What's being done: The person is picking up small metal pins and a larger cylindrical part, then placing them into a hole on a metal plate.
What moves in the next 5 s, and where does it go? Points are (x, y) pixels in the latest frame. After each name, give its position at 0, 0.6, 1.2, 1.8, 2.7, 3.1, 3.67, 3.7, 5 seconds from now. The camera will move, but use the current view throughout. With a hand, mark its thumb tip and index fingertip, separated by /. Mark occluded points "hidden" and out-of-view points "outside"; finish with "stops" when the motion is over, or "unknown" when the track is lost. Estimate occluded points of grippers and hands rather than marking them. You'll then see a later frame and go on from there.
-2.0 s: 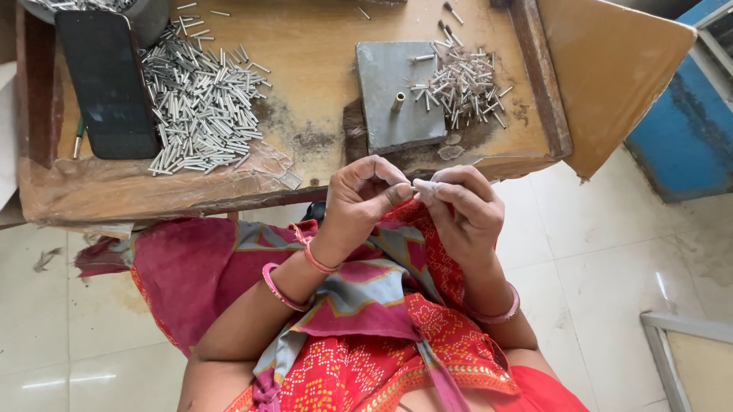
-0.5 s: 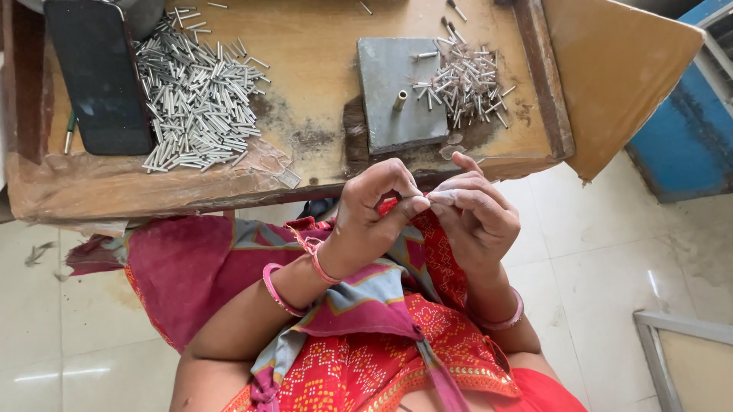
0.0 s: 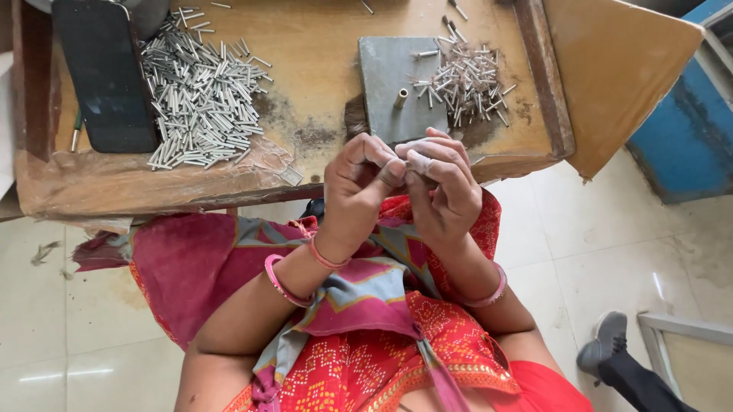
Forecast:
small silver metal tube: hidden hidden hidden hidden hidden hidden (387, 179) (387, 179) (399, 194)
left hand: (403, 165)/(393, 171) (386, 131)/(350, 84) (347, 133)/(349, 123) (358, 148)/(356, 133) (357, 148)/(359, 138) (265, 65)/(268, 69) (384, 185)/(387, 172) (384, 186)/(389, 173) (395, 201)/(389, 196)
right hand: (408, 166)/(414, 161) (420, 114)/(424, 108) (367, 143)/(366, 131) (390, 137)/(388, 130) (386, 182)/(391, 176) (393, 182)/(399, 176) (406, 178)/(399, 175) (407, 178)/(400, 176) (414, 197)/(413, 190)

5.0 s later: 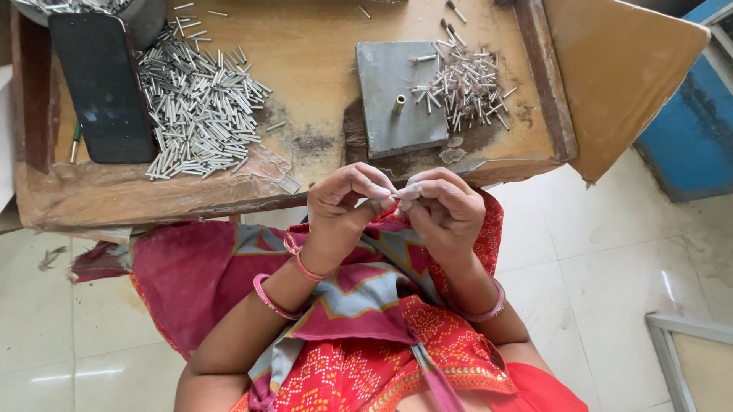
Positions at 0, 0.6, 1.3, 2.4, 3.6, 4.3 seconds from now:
small silver metal tube: (395, 196) (398, 200) (412, 195) (400, 218) (355, 173) (382, 200)
left hand: (391, 203)/(384, 198) (396, 208)/(389, 198) (405, 201)/(399, 201) (397, 206)/(402, 205) (349, 197)/(351, 182) (375, 201)/(369, 196)
right hand: (411, 199)/(409, 191) (408, 202)/(410, 194) (410, 200)/(417, 188) (407, 197)/(414, 194) (369, 180)/(369, 170) (390, 204)/(397, 197)

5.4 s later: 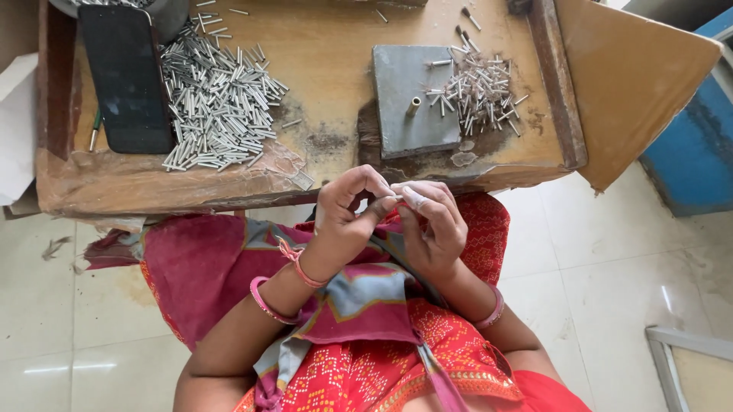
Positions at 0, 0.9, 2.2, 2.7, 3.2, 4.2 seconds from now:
tuft of brown bristles: hidden hidden (393, 173) (398, 193) (334, 159) (327, 163)
left hand: (392, 200)/(383, 198) (345, 82)/(372, 73) (388, 177)/(397, 170) (385, 192)/(388, 184) (325, 160)/(323, 158) (320, 163)/(318, 160)
right hand: (401, 200)/(406, 194) (382, 148)/(378, 138) (402, 177)/(399, 172) (402, 188)/(409, 185) (385, 157)/(386, 150) (372, 154)/(375, 145)

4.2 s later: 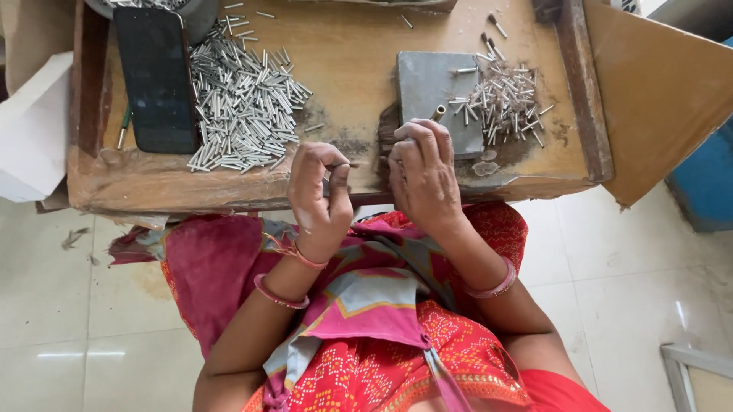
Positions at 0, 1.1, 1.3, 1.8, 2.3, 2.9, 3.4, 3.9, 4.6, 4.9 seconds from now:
small silver metal tube: (314, 127) hidden hidden hidden (428, 202) (429, 201) (429, 205) (430, 206) (439, 218) (438, 213)
left hand: (342, 165)/(341, 163) (360, 161)/(368, 145) (402, 186)/(410, 173) (409, 204)/(414, 189) (417, 211)/(415, 202) (417, 209)/(411, 205) (424, 211)/(416, 204) (426, 213)/(416, 208) (438, 218)/(418, 217) (436, 215)/(418, 212)
right hand: (394, 158)/(397, 149) (407, 180)/(414, 172) (430, 178)/(424, 175) (424, 206)/(417, 192) (443, 206)/(445, 201) (431, 207)/(434, 204) (435, 209)/(442, 203) (433, 207)/(439, 201) (435, 218)/(446, 216) (437, 213)/(447, 210)

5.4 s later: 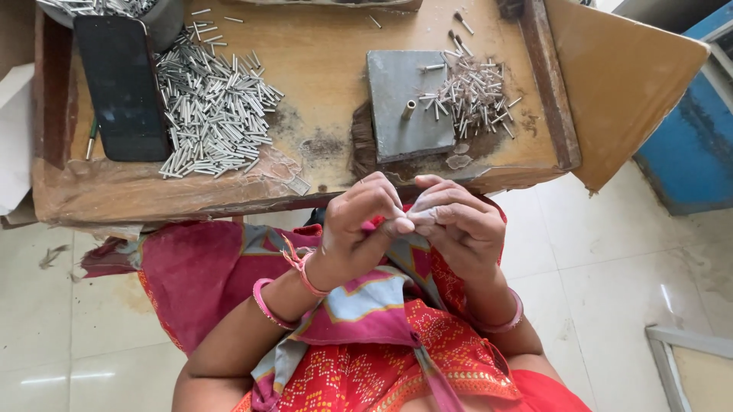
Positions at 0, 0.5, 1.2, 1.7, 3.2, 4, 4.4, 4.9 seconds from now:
small silver metal tube: (408, 217) (451, 96) hidden hidden hidden hidden hidden hidden
left hand: (408, 220)/(393, 221) (401, 180)/(367, 109) (336, 112)/(357, 105) (359, 155)/(356, 145) (387, 210)/(395, 203) (267, 94)/(282, 81) (335, 147)/(342, 135) (390, 188)/(397, 175)
right hand: (413, 226)/(420, 217) (456, 108)/(459, 100) (369, 159)/(366, 146) (371, 155)/(370, 145) (407, 213)/(400, 202) (407, 180)/(409, 175) (404, 181)/(410, 177) (414, 182)/(405, 183)

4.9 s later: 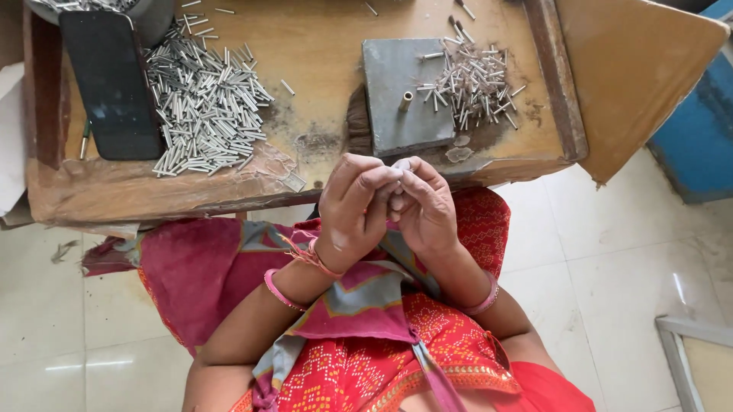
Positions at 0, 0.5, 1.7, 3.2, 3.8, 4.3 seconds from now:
small silver metal tube: hidden hidden (400, 194) (408, 205) (418, 284) (423, 109)
left hand: (386, 179)/(392, 166) (390, 207)/(401, 188) (398, 204)/(389, 201) (410, 207)/(394, 207) (403, 290)/(407, 297) (365, 118)/(368, 111)
right hand: (412, 172)/(403, 173) (412, 203)/(407, 190) (409, 200)/(411, 192) (412, 204)/(423, 203) (428, 293)/(434, 288) (440, 113)/(443, 110)

